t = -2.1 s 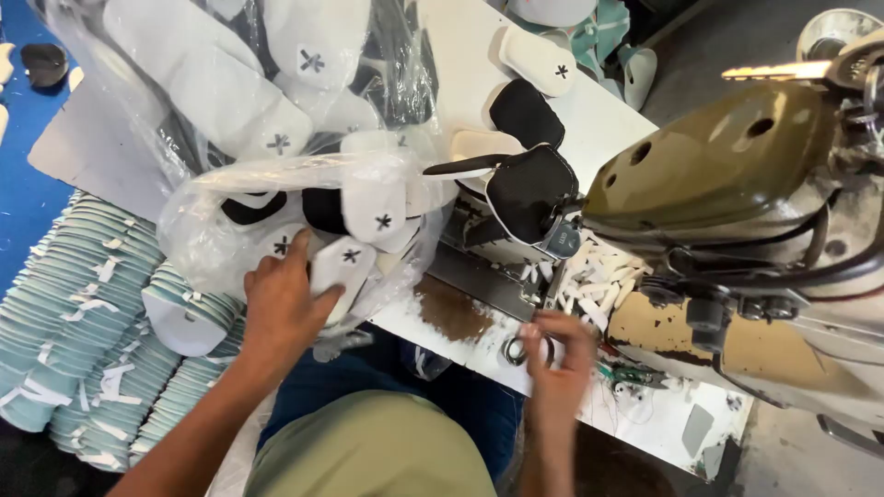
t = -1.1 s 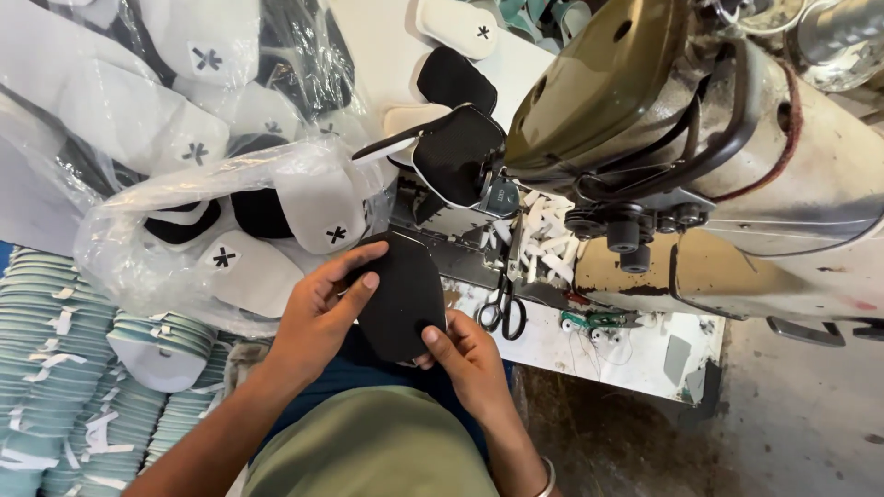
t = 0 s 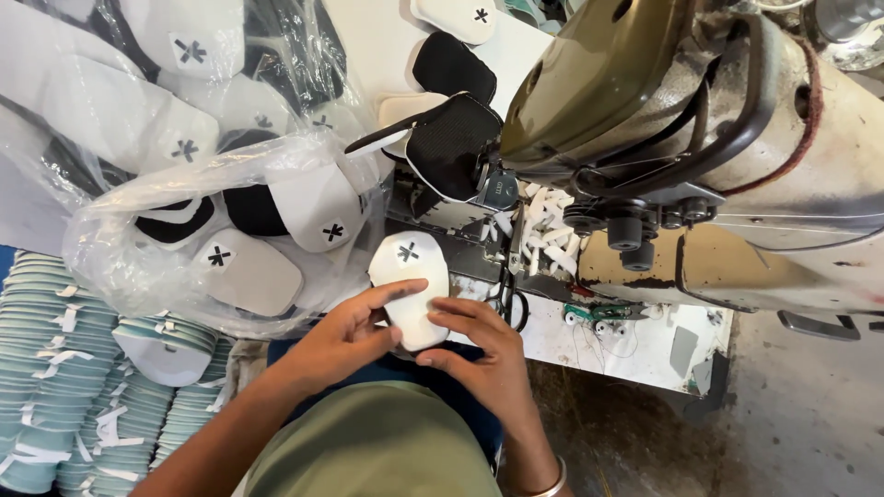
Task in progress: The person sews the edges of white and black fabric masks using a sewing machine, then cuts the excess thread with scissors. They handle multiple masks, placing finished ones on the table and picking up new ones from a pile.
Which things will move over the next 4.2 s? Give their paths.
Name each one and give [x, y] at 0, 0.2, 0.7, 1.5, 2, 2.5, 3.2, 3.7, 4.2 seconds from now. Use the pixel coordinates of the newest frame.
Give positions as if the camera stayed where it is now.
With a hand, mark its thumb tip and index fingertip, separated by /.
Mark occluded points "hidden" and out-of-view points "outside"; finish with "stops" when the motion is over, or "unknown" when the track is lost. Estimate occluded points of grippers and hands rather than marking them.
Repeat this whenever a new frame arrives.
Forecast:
white fabric piece with black star logo and black backing: [410, 287] [409, 290] [409, 300] [395, 289] [407, 280] [408, 283] [384, 274] [391, 286] [427, 291]
left hand: [399, 335]/[423, 286] [399, 371]/[423, 289] [402, 373]/[424, 299] [383, 328]/[403, 292] [377, 322]/[412, 285] [409, 322]/[416, 294] [386, 310]/[394, 281] [387, 332]/[401, 298] [433, 339]/[449, 301]
right hand: [424, 359]/[433, 316] [432, 361]/[440, 319] [452, 356]/[436, 336] [435, 344]/[443, 327] [433, 336]/[427, 334] [428, 341]/[420, 345] [434, 320]/[442, 300] [518, 279]/[563, 241] [459, 327]/[471, 285]

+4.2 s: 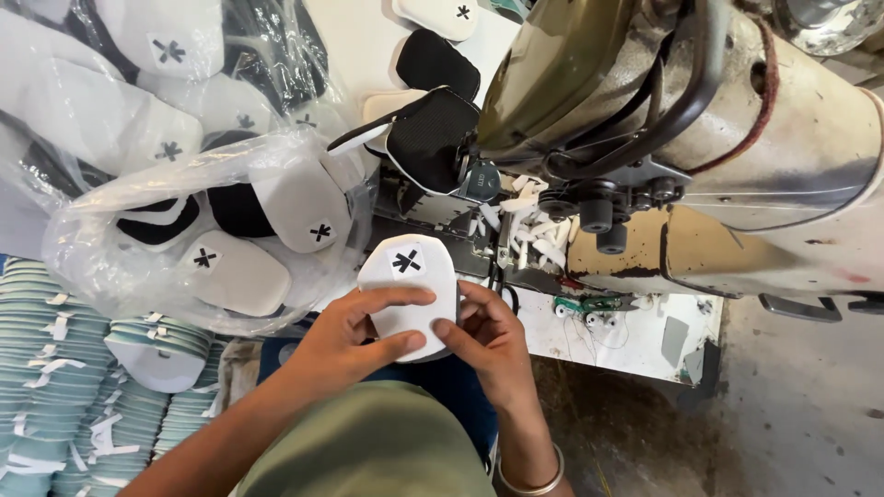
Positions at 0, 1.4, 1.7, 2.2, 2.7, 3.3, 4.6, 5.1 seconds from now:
white fabric piece with black star logo and black backing: [409, 293] [436, 212] [432, 208] [440, 168] [427, 134] [433, 144] [448, 155] [447, 154]
left hand: [415, 341]/[430, 303] [420, 248]/[444, 202] [425, 247]/[443, 196] [391, 211]/[417, 153] [397, 179]/[409, 151] [386, 186]/[386, 152] [404, 124]/[422, 111] [395, 122]/[406, 126]
right hand: [443, 328]/[454, 286] [449, 252]/[470, 258] [455, 246]/[475, 252] [466, 239]/[474, 228] [401, 228]/[409, 193] [430, 184]/[407, 185] [441, 172]/[454, 224] [447, 172]/[457, 227]

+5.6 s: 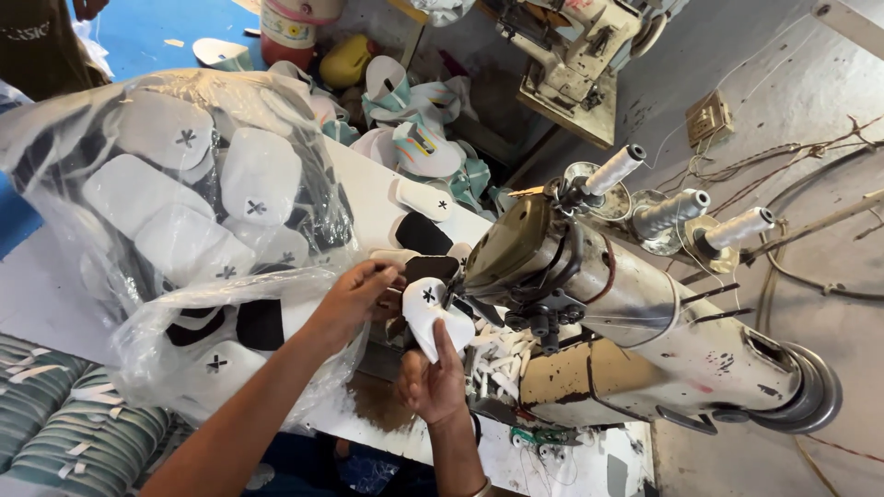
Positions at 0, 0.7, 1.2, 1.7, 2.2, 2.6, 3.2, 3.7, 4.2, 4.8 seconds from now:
left hand: [394, 274]/[405, 276] [424, 285]/[421, 292] [422, 289]/[418, 294] [421, 287]/[418, 291] [421, 286]/[419, 290] [407, 283]/[417, 288] [411, 305]/[410, 294] [402, 345]/[416, 306] [400, 340]/[412, 331] [415, 353]/[422, 326]
right hand: [448, 328]/[427, 383] [419, 321]/[382, 344] [389, 336]/[362, 346] [440, 332]/[437, 343] [412, 315]/[397, 337] [423, 327]/[386, 327] [446, 347]/[422, 346] [433, 368]/[480, 337] [433, 368]/[426, 354] [450, 362]/[459, 362]

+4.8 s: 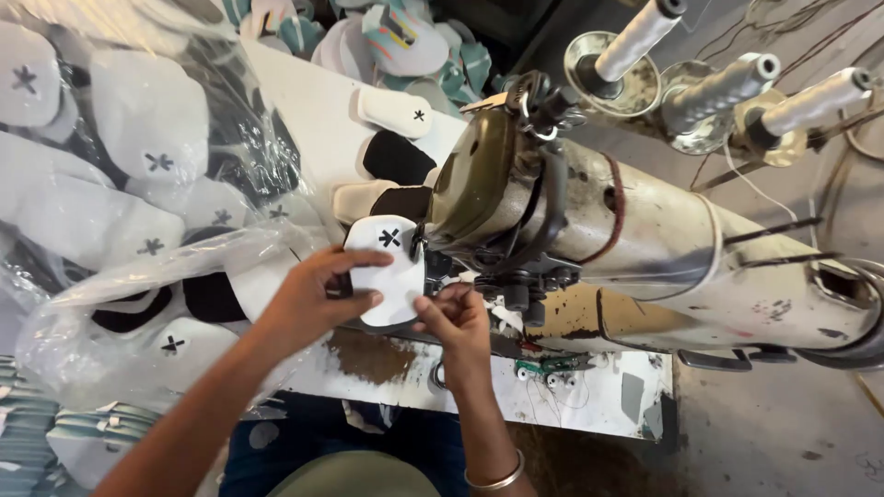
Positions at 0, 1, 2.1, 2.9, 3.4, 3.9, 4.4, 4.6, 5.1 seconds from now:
white fabric piece with black star logo and black backing: [385, 271] [375, 251] [373, 276] [394, 242] [385, 226] stops
white fabric piece with black star logo and black backing: [258, 279] [258, 279] [258, 279] [258, 279] [258, 279] [252, 303] [347, 400] [353, 377] [341, 352]
left hand: [378, 299]/[383, 264] [387, 293]/[368, 254] [365, 319]/[370, 293] [402, 291]/[403, 261] [343, 313]/[334, 285] [260, 330]/[230, 302] [313, 414]/[315, 374] [284, 365]/[298, 323] [311, 382]/[330, 351]
right hand: [427, 299]/[440, 296] [415, 290]/[441, 302] [473, 286]/[455, 309] [566, 334]/[590, 343] [643, 360]/[690, 371] [367, 385]/[381, 353] [387, 406]/[384, 385] [400, 403]/[377, 412] [385, 397]/[407, 375]

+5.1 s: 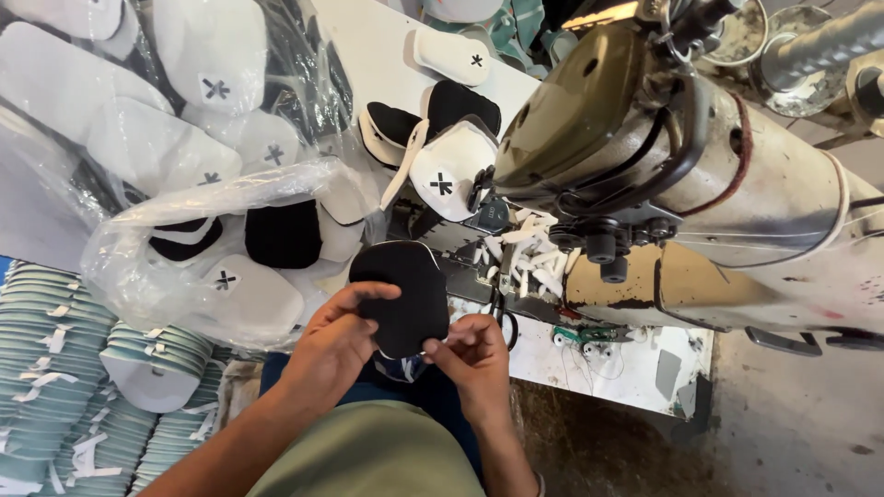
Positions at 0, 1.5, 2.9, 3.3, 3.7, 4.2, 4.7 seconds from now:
white fabric piece with black star logo and black backing: [399, 297] [435, 311] [437, 206] [426, 194] [415, 206] [419, 238] [442, 186]
left hand: [371, 322]/[391, 295] [449, 353]/[465, 301] [437, 246]/[466, 187] [441, 233]/[444, 169] [404, 220]/[387, 179] [431, 293]/[434, 266] [450, 235]/[454, 200]
right hand: [432, 347]/[456, 329] [481, 303]/[478, 293] [460, 259]/[486, 273] [473, 247]/[489, 270] [467, 251]/[491, 272] [466, 254]/[491, 269] [673, 312]/[714, 337]

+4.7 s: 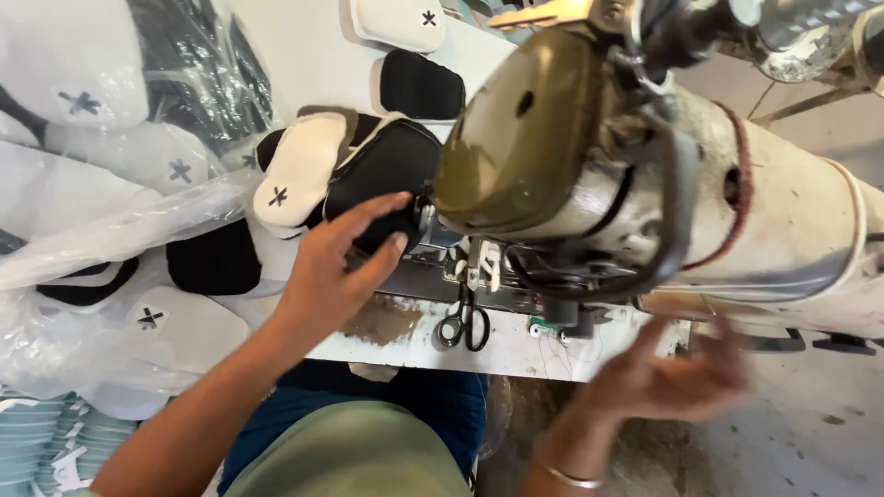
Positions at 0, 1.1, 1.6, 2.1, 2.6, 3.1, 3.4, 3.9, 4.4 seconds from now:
white fabric piece with black star logo and black backing: [385, 182] [385, 148] stops
black fabric piece with white backing: [214, 258] [242, 380] [345, 344] [382, 279] [378, 228] [383, 198] [380, 178] [347, 194] [370, 234]
left hand: [401, 242]/[401, 198] [228, 352]/[159, 288] [365, 385]/[374, 329] [420, 329]/[401, 262] [401, 291]/[409, 218] [382, 258]/[412, 183] [388, 237]/[409, 164] [364, 245]/[347, 205] [391, 298]/[387, 266]
right hand: [675, 301]/[723, 328] [335, 387]/[353, 314] [399, 359]/[402, 324] [423, 254]/[452, 260] [426, 262]/[461, 266] [420, 256]/[449, 268] [428, 238]/[456, 261] [419, 248]/[455, 263] [424, 251]/[457, 266]

